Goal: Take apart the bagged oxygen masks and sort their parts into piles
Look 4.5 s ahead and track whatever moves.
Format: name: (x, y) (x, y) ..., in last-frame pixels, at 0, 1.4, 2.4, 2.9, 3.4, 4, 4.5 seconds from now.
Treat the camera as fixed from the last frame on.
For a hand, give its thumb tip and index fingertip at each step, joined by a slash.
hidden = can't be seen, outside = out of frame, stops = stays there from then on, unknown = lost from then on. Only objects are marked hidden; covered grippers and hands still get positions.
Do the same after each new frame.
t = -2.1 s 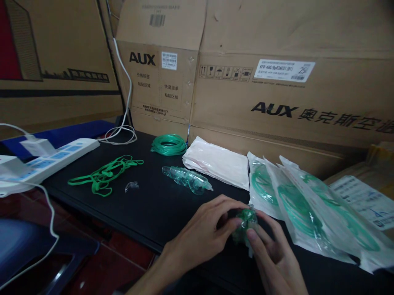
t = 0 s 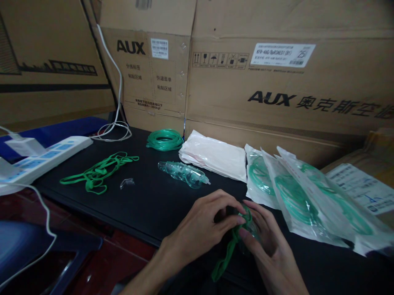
clear green oxygen mask: (249, 231) (255, 227) (254, 225) (255, 225) (253, 224) (256, 225) (258, 227)
green elastic strap: (227, 256) (245, 255) (236, 260) (235, 258) (226, 260) (232, 255) (218, 280)
left hand: (244, 220)/(247, 216) (243, 245)/(228, 248) (242, 229)/(238, 235) (238, 221)/(238, 221) (245, 233)/(246, 232) (241, 224)/(237, 223) (244, 234)/(238, 236)
right hand: (240, 227)/(245, 204) (254, 221)/(254, 205) (248, 223)/(252, 203) (254, 221)/(257, 201) (253, 226)/(254, 202) (242, 225)/(252, 206) (243, 227)/(254, 207)

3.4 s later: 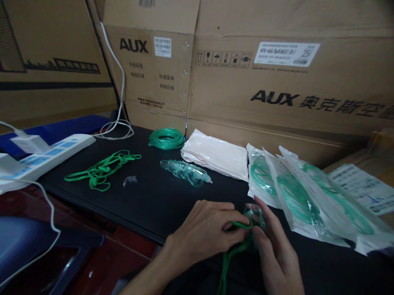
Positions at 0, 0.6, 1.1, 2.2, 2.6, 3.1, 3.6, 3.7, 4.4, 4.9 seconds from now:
clear green oxygen mask: (254, 222) (258, 224) (260, 225) (260, 227) (254, 222) (245, 227) (244, 220) (244, 218) (243, 223) (238, 223)
green elastic strap: (227, 257) (233, 252) (220, 276) (105, 154) (101, 167) (108, 166) stops
left hand: (247, 231)/(248, 230) (243, 222)/(239, 221) (246, 232)/(240, 233) (102, 128)/(102, 137) (94, 148)/(91, 150) (242, 213)/(237, 228) (236, 218)/(239, 228) (235, 220)/(239, 226) (230, 216)/(232, 230) (230, 216)/(236, 222)
right hand: (255, 224)/(255, 201) (244, 223)/(254, 205) (245, 225)/(255, 206) (248, 220)/(259, 205) (240, 223)/(257, 202) (231, 229)/(241, 207) (245, 223)/(241, 208) (244, 224)/(242, 208) (242, 231)/(242, 215) (236, 227)/(233, 210)

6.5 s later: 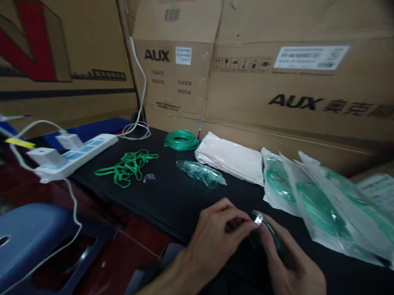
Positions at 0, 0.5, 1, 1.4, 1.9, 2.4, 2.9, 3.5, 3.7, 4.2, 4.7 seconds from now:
clear green oxygen mask: (263, 230) (266, 231) (279, 242) (265, 235) (258, 234) (251, 241) (251, 242) (252, 243) (252, 242) (248, 201) (229, 177)
small metal nose clip: (258, 220) (261, 221) (262, 228) (249, 222) (244, 227) (180, 200) (151, 183) (152, 176) (153, 177) (148, 177) (148, 177)
left hand: (260, 226)/(257, 224) (261, 224)/(261, 233) (258, 231)/(268, 222) (251, 234)/(259, 221) (241, 233)/(253, 221) (181, 203)/(182, 201) (148, 190)/(156, 174) (152, 177)/(152, 176) (152, 176)/(150, 176) (200, 175)/(203, 166) (208, 177)/(213, 170)
right hand: (264, 235)/(260, 221) (262, 229)/(254, 217) (270, 227)/(256, 221) (258, 244)/(259, 222) (254, 240)/(249, 219) (250, 247)/(247, 224) (249, 247)/(248, 226) (249, 248)/(248, 227) (251, 246)/(249, 226) (244, 203)/(244, 191) (227, 178)/(226, 168)

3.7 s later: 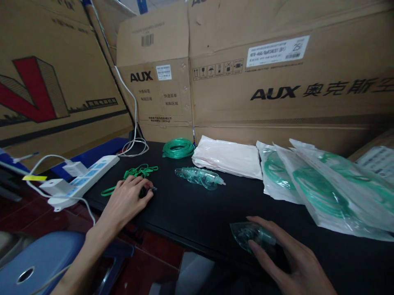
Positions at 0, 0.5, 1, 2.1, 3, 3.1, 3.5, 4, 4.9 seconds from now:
clear green oxygen mask: (251, 237) (243, 197) (223, 177) (218, 182) stops
white and clear plastic bag: (344, 176) (344, 176) (344, 176) (344, 176) (378, 138) (333, 151) (265, 129) (253, 127) (261, 142)
coil of green tubing: (356, 183) (356, 183) (356, 183) (356, 183) (303, 150) (298, 146) (277, 133) (262, 137) (270, 149)
green oxygen mask with strap: (326, 160) (326, 160) (326, 160) (326, 160) (266, 137) (260, 135) (238, 127) (241, 119) (245, 134)
left hand: (152, 189)/(151, 189) (194, 181)/(196, 171) (204, 180)/(208, 173) (196, 172)/(197, 163) (335, 159)/(322, 159) (309, 141)/(307, 141) (249, 133)/(251, 132) (241, 134)/(243, 136) (228, 136)/(229, 139)
right hand: (252, 241)/(247, 221) (240, 200)/(240, 188) (222, 178)/(220, 169) (245, 185)/(238, 169) (379, 119)/(374, 127) (338, 133)/(331, 140) (323, 133)/(312, 129) (286, 148)/(275, 153) (286, 151)/(283, 156)

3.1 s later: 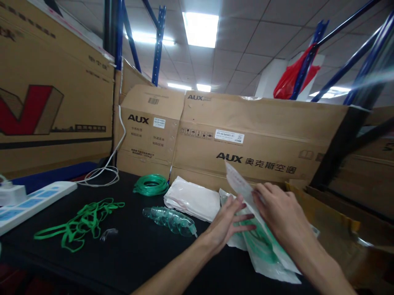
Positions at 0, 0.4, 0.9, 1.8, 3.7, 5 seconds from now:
white and clear plastic bag: (254, 206) (221, 186) (215, 182) (219, 193) (195, 200) (195, 197)
coil of green tubing: (239, 200) (229, 188) (221, 189) (225, 199) (283, 253) (226, 280)
green oxygen mask with strap: (222, 186) (208, 176) (211, 172) (212, 184) (232, 239) (202, 265)
left hand: (241, 199)/(245, 197) (212, 186)/(214, 185) (208, 185)/(209, 186) (199, 183)/(200, 187) (206, 205)/(203, 196) (205, 270)/(213, 253)
right hand: (256, 195)/(255, 199) (247, 195)/(244, 191) (234, 200)/(229, 203) (233, 203)/(233, 206) (284, 244)/(282, 275) (222, 265)/(216, 258)

